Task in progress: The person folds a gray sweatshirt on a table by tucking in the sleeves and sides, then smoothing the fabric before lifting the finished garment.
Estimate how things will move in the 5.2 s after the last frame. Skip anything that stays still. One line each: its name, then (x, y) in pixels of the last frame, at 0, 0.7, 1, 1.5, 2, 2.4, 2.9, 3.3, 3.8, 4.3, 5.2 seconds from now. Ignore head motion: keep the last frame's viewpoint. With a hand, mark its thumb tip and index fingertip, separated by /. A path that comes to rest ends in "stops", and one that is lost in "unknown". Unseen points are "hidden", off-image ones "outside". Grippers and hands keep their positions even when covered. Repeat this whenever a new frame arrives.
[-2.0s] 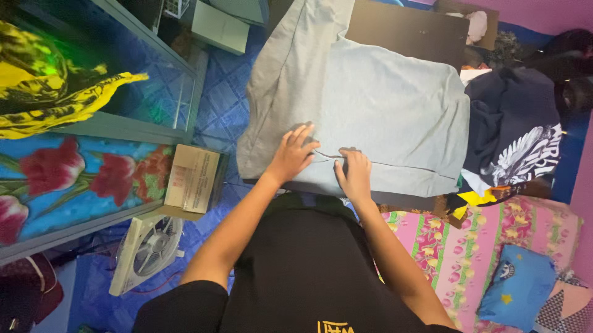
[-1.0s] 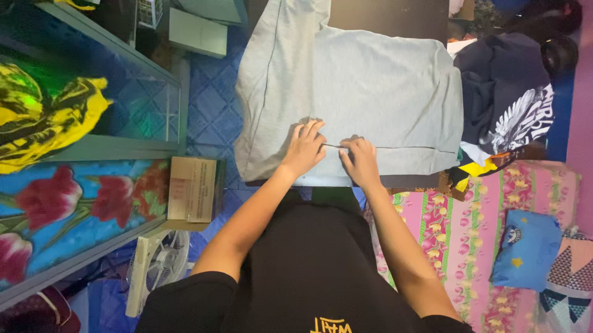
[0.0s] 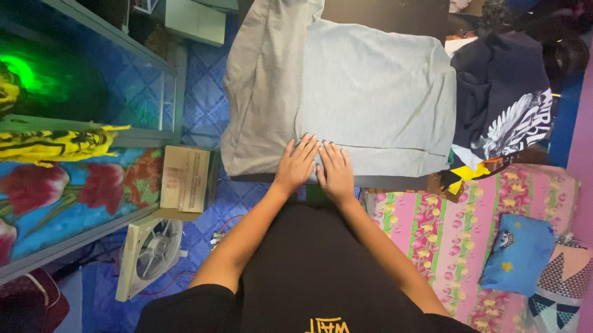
gray sweatshirt: (335, 97) (334, 96) (328, 97) (329, 99) (329, 102) (333, 103) (329, 98) (327, 92) (326, 94) (323, 99) (332, 103)
left hand: (313, 163)/(317, 144) (282, 161)/(273, 137) (254, 159)/(236, 138) (259, 152)/(244, 126) (289, 134)/(271, 97) (291, 137)/(266, 91) (288, 133)/(278, 76) (288, 133)/(285, 74) (288, 135)/(285, 77) (287, 136)/(296, 81) (292, 139)/(287, 108)
right hand: (319, 166)/(321, 147) (370, 162)/(394, 143) (387, 160)/(412, 144) (346, 140)/(349, 127) (298, 93)/(304, 81) (300, 78)/(299, 80) (297, 45)/(291, 42) (294, 15)/(287, 14) outside (322, 20)/(320, 6) (347, 115)/(348, 104)

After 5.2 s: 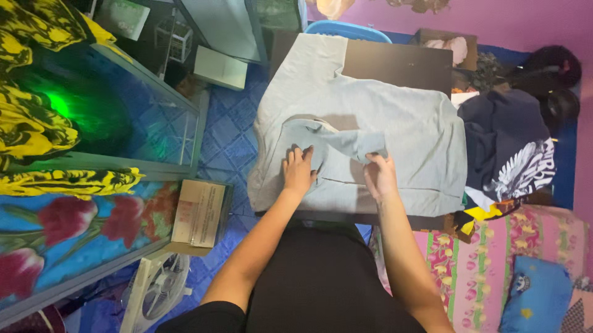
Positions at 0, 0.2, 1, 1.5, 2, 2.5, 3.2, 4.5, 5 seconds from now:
gray sweatshirt: (355, 143) (356, 145) (353, 149) (363, 150) (361, 146) (360, 147) (369, 149) (365, 145) (364, 146)
left hand: (315, 174)/(311, 146) (314, 175)/(311, 147) (288, 151)/(302, 157) (309, 167)/(312, 169) (336, 201)/(343, 203) (341, 207)/(348, 210) (353, 204)/(345, 208) (349, 171)/(348, 160) (348, 162)/(345, 158)
right hand: (370, 155)/(371, 145) (376, 175)/(374, 171) (401, 211)/(393, 210) (408, 211)/(410, 198) (452, 208)/(449, 197) (457, 209)/(454, 197) (445, 212)/(454, 198) (392, 220)/(399, 207) (376, 227)/(377, 221)

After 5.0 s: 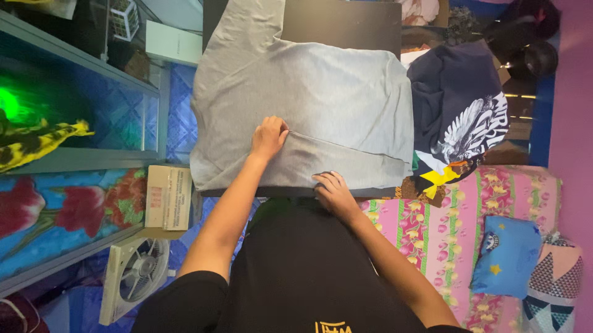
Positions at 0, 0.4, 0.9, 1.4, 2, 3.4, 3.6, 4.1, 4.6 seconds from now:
left hand: (287, 132)/(284, 128) (287, 136)/(283, 127) (286, 131)/(282, 128) (299, 141)/(297, 137) (307, 147)/(304, 139) (280, 134)/(275, 132) (289, 138)/(283, 133) (301, 138)/(297, 135) (309, 141)/(303, 136)
right hand: (317, 196)/(317, 190) (347, 162)/(350, 154) (356, 149)/(359, 148) (339, 151)/(342, 146) (331, 154)/(335, 148) (370, 155)/(371, 152) (361, 157)/(364, 153) (355, 153)/(356, 151) (347, 152)/(352, 153)

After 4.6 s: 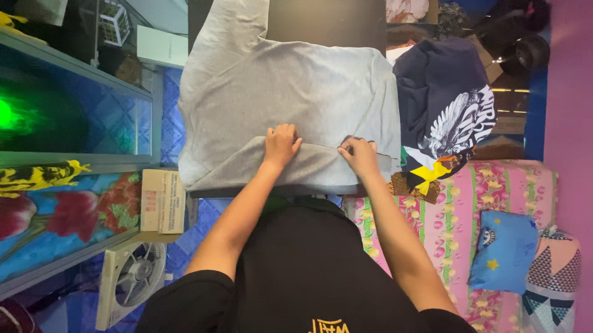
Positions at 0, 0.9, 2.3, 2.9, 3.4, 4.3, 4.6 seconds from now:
left hand: (300, 141)/(294, 136) (314, 174)/(318, 146) (244, 161)/(228, 142) (189, 175)/(177, 164) (217, 170)/(211, 172) (218, 168)/(213, 161) (249, 165)/(245, 145)
right hand: (338, 151)/(342, 152) (343, 177)/(357, 154) (335, 173)/(351, 151) (320, 164)/(325, 145) (259, 145)/(262, 139) (269, 140)/(271, 131) (280, 159)/(288, 140)

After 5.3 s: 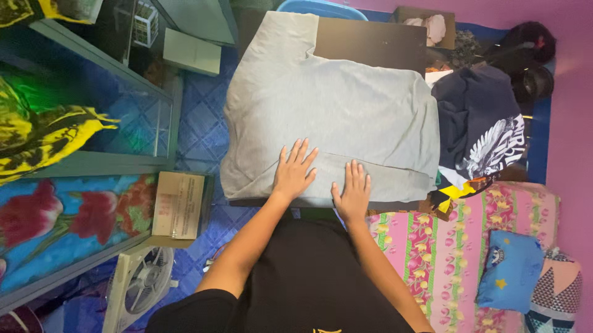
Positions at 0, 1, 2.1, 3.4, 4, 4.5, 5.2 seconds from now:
gray sweatshirt: (328, 131) (328, 131) (328, 131) (328, 131) (330, 131) (328, 134) (323, 144)
left hand: (315, 171)/(316, 149) (331, 182)/(330, 158) (247, 185)/(241, 165) (340, 159)/(338, 141) (349, 155)/(346, 136) (341, 125)/(334, 111) (315, 84)/(314, 64)
right hand: (334, 184)/(348, 163) (330, 183)/(340, 161) (369, 182)/(388, 166) (439, 142)/(452, 135) (451, 129)/(453, 130) (448, 116)/(453, 115) (415, 96)/(421, 89)

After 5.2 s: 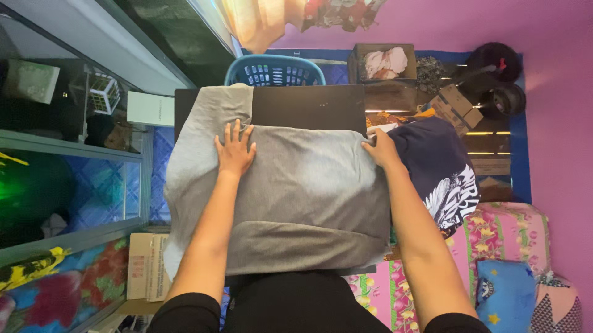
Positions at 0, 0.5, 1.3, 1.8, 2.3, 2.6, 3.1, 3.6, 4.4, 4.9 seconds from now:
left hand: (255, 146)/(251, 125) (254, 144)/(250, 123) (285, 146)/(276, 121) (286, 140)/(268, 119) (272, 152)/(261, 128) (212, 155)/(194, 136) (242, 161)/(223, 141) (299, 183)/(294, 161) (299, 205)/(293, 184) (295, 247)/(289, 223)
right hand: (363, 144)/(370, 135) (376, 128)/(380, 127) (334, 144)/(345, 125) (333, 145)/(346, 122) (298, 150)/(302, 125) (318, 147)/(330, 122) (329, 165)/(343, 140) (324, 197)/(334, 171) (328, 215)/(342, 192) (295, 253)/(296, 228)

